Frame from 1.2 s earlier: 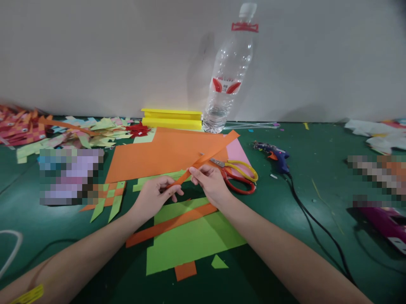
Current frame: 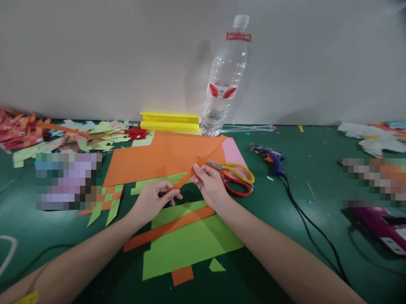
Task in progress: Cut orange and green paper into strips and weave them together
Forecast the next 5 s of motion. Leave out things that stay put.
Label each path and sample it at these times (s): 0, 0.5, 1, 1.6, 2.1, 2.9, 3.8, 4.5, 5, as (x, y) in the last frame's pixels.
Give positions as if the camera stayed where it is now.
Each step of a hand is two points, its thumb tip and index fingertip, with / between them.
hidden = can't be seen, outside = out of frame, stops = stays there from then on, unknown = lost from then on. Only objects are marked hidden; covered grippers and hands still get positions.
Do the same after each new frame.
folded orange paper strip: (196, 167) (196, 169) (195, 172) (193, 172) (192, 175) (191, 181) (187, 189) (182, 199) (182, 200)
left hand: (179, 190)/(180, 198) (180, 191)/(182, 198) (183, 197)/(179, 207) (182, 198)/(175, 213) (181, 205)/(171, 223) (184, 216)/(164, 229) (173, 204)/(170, 222) (179, 201)/(169, 213) (180, 202)/(170, 215)
right hand: (194, 164)/(197, 174) (197, 163)/(198, 171) (197, 163)/(198, 170) (197, 164)/(197, 174) (195, 166)/(196, 174) (193, 167)/(191, 168) (192, 167)/(191, 173) (190, 169)/(193, 181) (190, 171)/(189, 178)

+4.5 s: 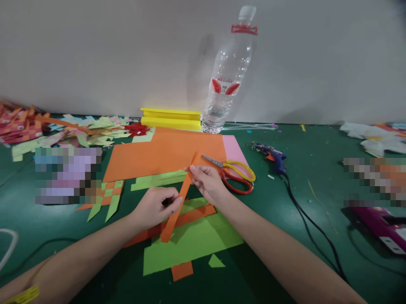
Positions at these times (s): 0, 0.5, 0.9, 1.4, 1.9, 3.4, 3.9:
folded orange paper strip: (182, 195) (182, 196) (184, 221) (179, 218) (178, 215) (178, 218) (178, 218)
right hand: (191, 166)/(194, 178) (191, 168)/(190, 175) (179, 181)/(181, 190) (178, 184)/(183, 191) (182, 177)/(190, 186) (185, 175)/(195, 179) (186, 172)/(194, 176)

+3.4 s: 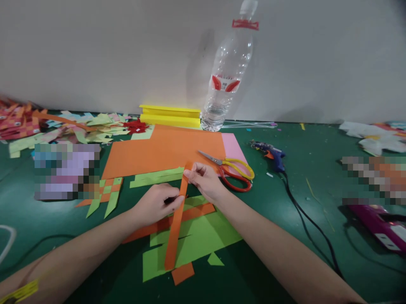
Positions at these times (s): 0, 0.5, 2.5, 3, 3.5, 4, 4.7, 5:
folded orange paper strip: (178, 215) (177, 215) (178, 187) (185, 169) (194, 157) (185, 186) (194, 187) (182, 182)
left hand: (183, 196)/(168, 207) (182, 196)/(168, 207) (180, 188)/(174, 203) (180, 185)/(175, 199) (180, 186)/(173, 197) (192, 222)/(172, 230) (191, 228)/(167, 234) (161, 198)/(147, 208)
right hand: (184, 172)/(194, 176) (185, 169)/(193, 174) (178, 176)/(191, 184) (186, 168)/(192, 175) (179, 175)/(188, 182) (186, 166)/(191, 182) (205, 150)/(208, 157) (214, 162)/(221, 171)

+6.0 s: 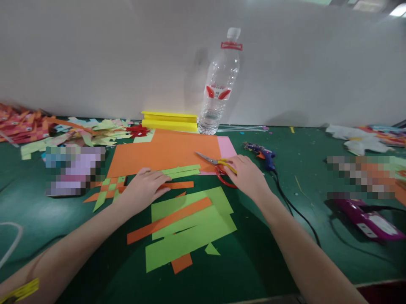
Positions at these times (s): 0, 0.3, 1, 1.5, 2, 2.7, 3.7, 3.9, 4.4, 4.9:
folded orange paper strip: (166, 186) (171, 185) (173, 183) (156, 188) stops
scissors with red and yellow handles: (219, 165) (218, 164) (223, 166) (219, 177) (218, 178) (216, 180) (216, 180) (219, 181) (215, 182) (213, 183)
left hand: (171, 186)/(170, 181) (176, 184)/(173, 180) (175, 182)/(179, 179) (179, 192)/(188, 184) unknown
right hand: (227, 166)/(226, 163) (225, 173)/(225, 164) (229, 174)/(227, 163) (228, 186)/(222, 172) (227, 187)/(221, 171) (227, 189)/(219, 175) (226, 187)/(220, 173) (228, 188)/(221, 175) (225, 188)/(218, 175) (224, 188)/(215, 176)

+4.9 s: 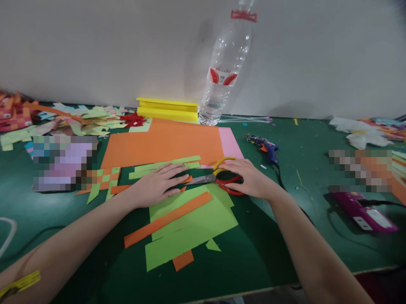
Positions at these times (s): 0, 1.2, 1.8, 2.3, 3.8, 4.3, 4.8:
folded orange paper strip: (154, 185) (158, 186) (181, 177) stops
scissors with red and yellow handles: (215, 178) (219, 176) (221, 174) (220, 173) (223, 176) (223, 176) (219, 177)
left hand: (182, 191)/(191, 177) (190, 198)/(193, 174) (172, 174)/(194, 173) (168, 174)/(195, 172) (181, 176)/(190, 171) stops
right hand: (226, 183)/(217, 171) (228, 184)/(221, 170) (230, 181)/(223, 168) (229, 181)/(221, 166) (234, 186)/(225, 172) (234, 187)/(225, 171) (230, 186)/(221, 170)

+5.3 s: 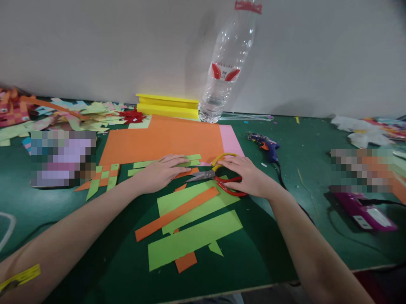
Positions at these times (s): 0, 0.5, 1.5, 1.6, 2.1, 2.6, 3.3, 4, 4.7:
scissors with red and yellow handles: (214, 175) (216, 174) (217, 172) (217, 173) (216, 174) (216, 174) (211, 176) (209, 178) (206, 180)
right hand: (224, 183)/(215, 165) (226, 179)/(218, 165) (227, 179)/(219, 166) (227, 179)/(219, 166) (227, 182)/(218, 168) (226, 182)/(217, 168) (222, 183)/(213, 171) (220, 186)/(211, 172) (216, 188)/(208, 174)

